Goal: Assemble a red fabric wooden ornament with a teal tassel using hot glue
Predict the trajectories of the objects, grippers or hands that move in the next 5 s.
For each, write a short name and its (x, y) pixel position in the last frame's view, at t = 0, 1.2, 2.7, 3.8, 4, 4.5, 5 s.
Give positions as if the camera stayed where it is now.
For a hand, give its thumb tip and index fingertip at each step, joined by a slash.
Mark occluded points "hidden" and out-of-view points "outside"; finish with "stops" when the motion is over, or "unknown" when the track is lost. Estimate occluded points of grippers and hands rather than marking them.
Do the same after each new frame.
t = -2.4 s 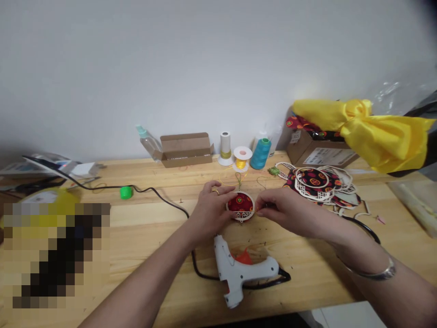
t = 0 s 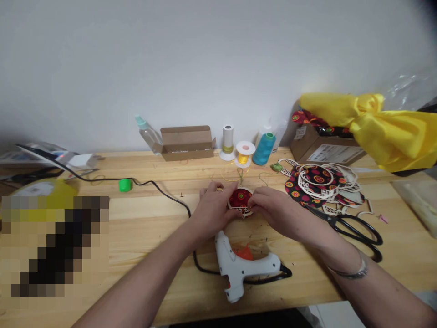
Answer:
left hand: (243, 212)/(240, 184) (229, 194)/(235, 179) (230, 195)/(237, 181) (231, 197)/(237, 197) (232, 199)/(236, 203) (232, 200)/(239, 198) (238, 203)/(243, 204)
right hand: (257, 208)/(251, 214) (249, 211)/(245, 218) (247, 212)/(242, 218) (249, 209)/(238, 208) (249, 208)/(238, 212) (248, 210)/(239, 216) (251, 212)/(250, 212)

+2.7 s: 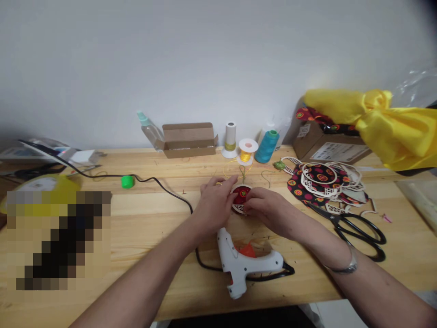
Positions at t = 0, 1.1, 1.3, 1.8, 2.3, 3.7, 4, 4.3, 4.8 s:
left hand: (233, 192)/(239, 178) (234, 195)/(239, 195) (235, 196)/(239, 200) (235, 198)/(242, 196) (241, 201)/(245, 201) (240, 202)/(240, 203) (242, 205)/(254, 199) (242, 211)/(247, 184) (243, 211)/(243, 179)
right hand: (250, 210)/(245, 216) (252, 207)/(241, 206) (252, 206)/(241, 210) (251, 207)/(242, 213) (254, 210)/(252, 210) (266, 180)/(266, 185) (265, 200)/(262, 195) (265, 207)/(264, 200) (260, 204)/(261, 202)

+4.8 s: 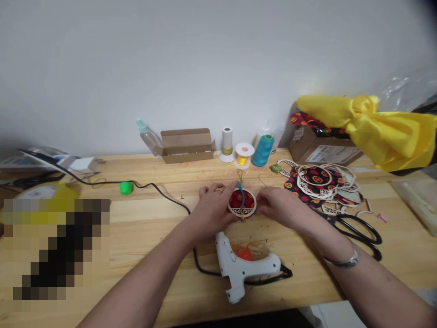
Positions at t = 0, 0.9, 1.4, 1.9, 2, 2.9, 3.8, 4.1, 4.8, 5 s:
round red fabric and wood ornament with teal tassel: (242, 202) (226, 195) (226, 195) (229, 197) (227, 195) stops
white hot glue gun: (239, 267) (239, 267) (239, 267) (239, 267) (239, 267) (235, 269) (324, 210) (320, 191) (288, 189) (285, 190)
left hand: (241, 214)/(240, 183) (223, 205)/(218, 177) (219, 196)/(232, 192) (220, 203)/(240, 199) (219, 205)/(242, 201) (220, 204)/(237, 201) (222, 198)/(235, 196) (228, 209)/(238, 208) (234, 207)/(231, 211) (237, 210)/(238, 212)
right hand: (257, 208)/(259, 205) (241, 197)/(240, 197) (250, 177)/(248, 181) (269, 188)/(272, 194) (267, 193)/(266, 196) (261, 286)/(235, 262) (312, 226)/(304, 206) (306, 193)/(302, 190) (275, 191)/(272, 187) (273, 192)/(270, 188)

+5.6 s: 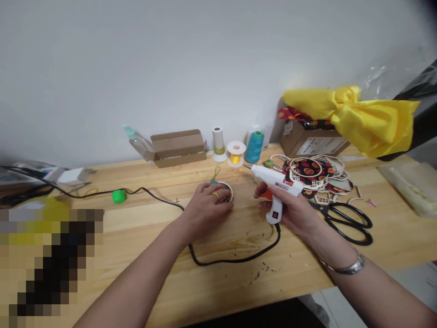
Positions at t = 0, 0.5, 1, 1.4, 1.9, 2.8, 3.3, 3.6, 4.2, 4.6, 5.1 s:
white hot glue gun: (277, 185) (277, 186) (278, 198) (275, 217) (271, 221) (270, 216) (270, 215) (271, 215) (276, 212) (283, 187) (269, 179)
left hand: (228, 207)/(234, 206) (227, 204)/(232, 206) (228, 205)/(231, 207) (227, 204)/(230, 205) (227, 204)/(230, 207) (228, 205)/(232, 206) (229, 205)/(232, 207) (229, 205)/(234, 203) (222, 210)/(231, 178) (221, 211)/(240, 186) (225, 210)/(239, 192)
right hand: (269, 185)/(263, 182) (268, 186)/(262, 183) (265, 203)/(260, 204) (260, 226)/(271, 231) (258, 229)/(265, 233) (256, 221)/(268, 230) (257, 222)/(269, 230) (257, 221)/(269, 228) (263, 217)/(271, 226) (267, 192)/(270, 202) (257, 183)/(253, 189)

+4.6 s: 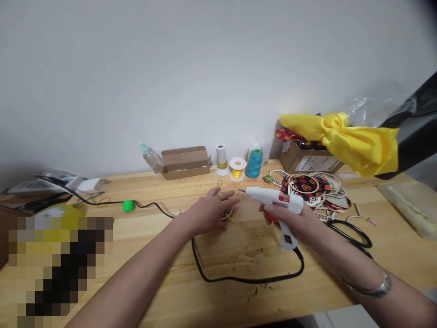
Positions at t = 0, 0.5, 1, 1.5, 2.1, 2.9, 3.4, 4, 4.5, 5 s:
round red fabric and wood ornament with teal tassel: (225, 209) (227, 211) (228, 215) (229, 210) (235, 222) (239, 228) (239, 229) (239, 229) (240, 229) (235, 225)
white hot glue gun: (279, 202) (267, 194) (266, 197) (267, 196) (270, 200) (269, 206) (267, 209) (266, 212) stops
left hand: (222, 223)/(241, 199) (226, 222)/(240, 205) (227, 228)/(235, 213) (231, 224)/(239, 203) (241, 233)/(248, 202) (245, 235)/(258, 218) (248, 250)/(263, 218) (255, 251)/(260, 223) (255, 249)/(247, 231) (249, 240)/(252, 216)
right hand: (264, 207)/(267, 216) (255, 197)/(252, 203) (253, 201)/(250, 206) (255, 198)/(252, 201) (247, 216)/(245, 198) (247, 222)/(250, 216) (246, 223)/(248, 216) (251, 225)/(246, 218) (248, 227)/(247, 220) (245, 229)/(241, 208)

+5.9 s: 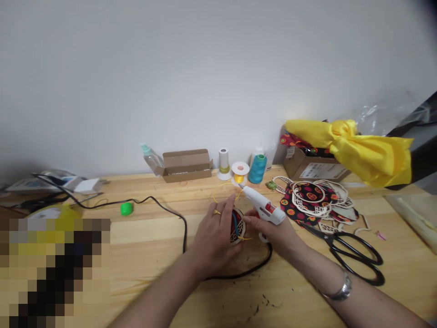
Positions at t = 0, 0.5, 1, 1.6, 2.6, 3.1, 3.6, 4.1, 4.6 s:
round red fabric and wood ornament with teal tassel: (236, 226) (240, 230) (238, 218) (240, 210) (239, 211) (240, 211) (235, 207) (237, 210) (239, 212)
white hot glue gun: (265, 208) (263, 209) (272, 201) (276, 197) (275, 199) (276, 199) (279, 197) (270, 210) (271, 207)
left hand: (237, 236)/(236, 194) (241, 242)/(246, 203) (247, 237)/(232, 192) (237, 209)/(240, 205) (237, 211)/(221, 191) (245, 222)/(245, 210) (240, 216)/(240, 204) (244, 219)/(245, 207) (248, 230)/(248, 208)
right hand: (243, 217)/(248, 216) (243, 219)/(250, 221) (251, 211)/(256, 211) (255, 203)/(262, 205) (254, 206)/(260, 207) (256, 205)/(263, 206) (259, 200)/(263, 200) (247, 218)/(254, 214) (251, 214)/(257, 213)

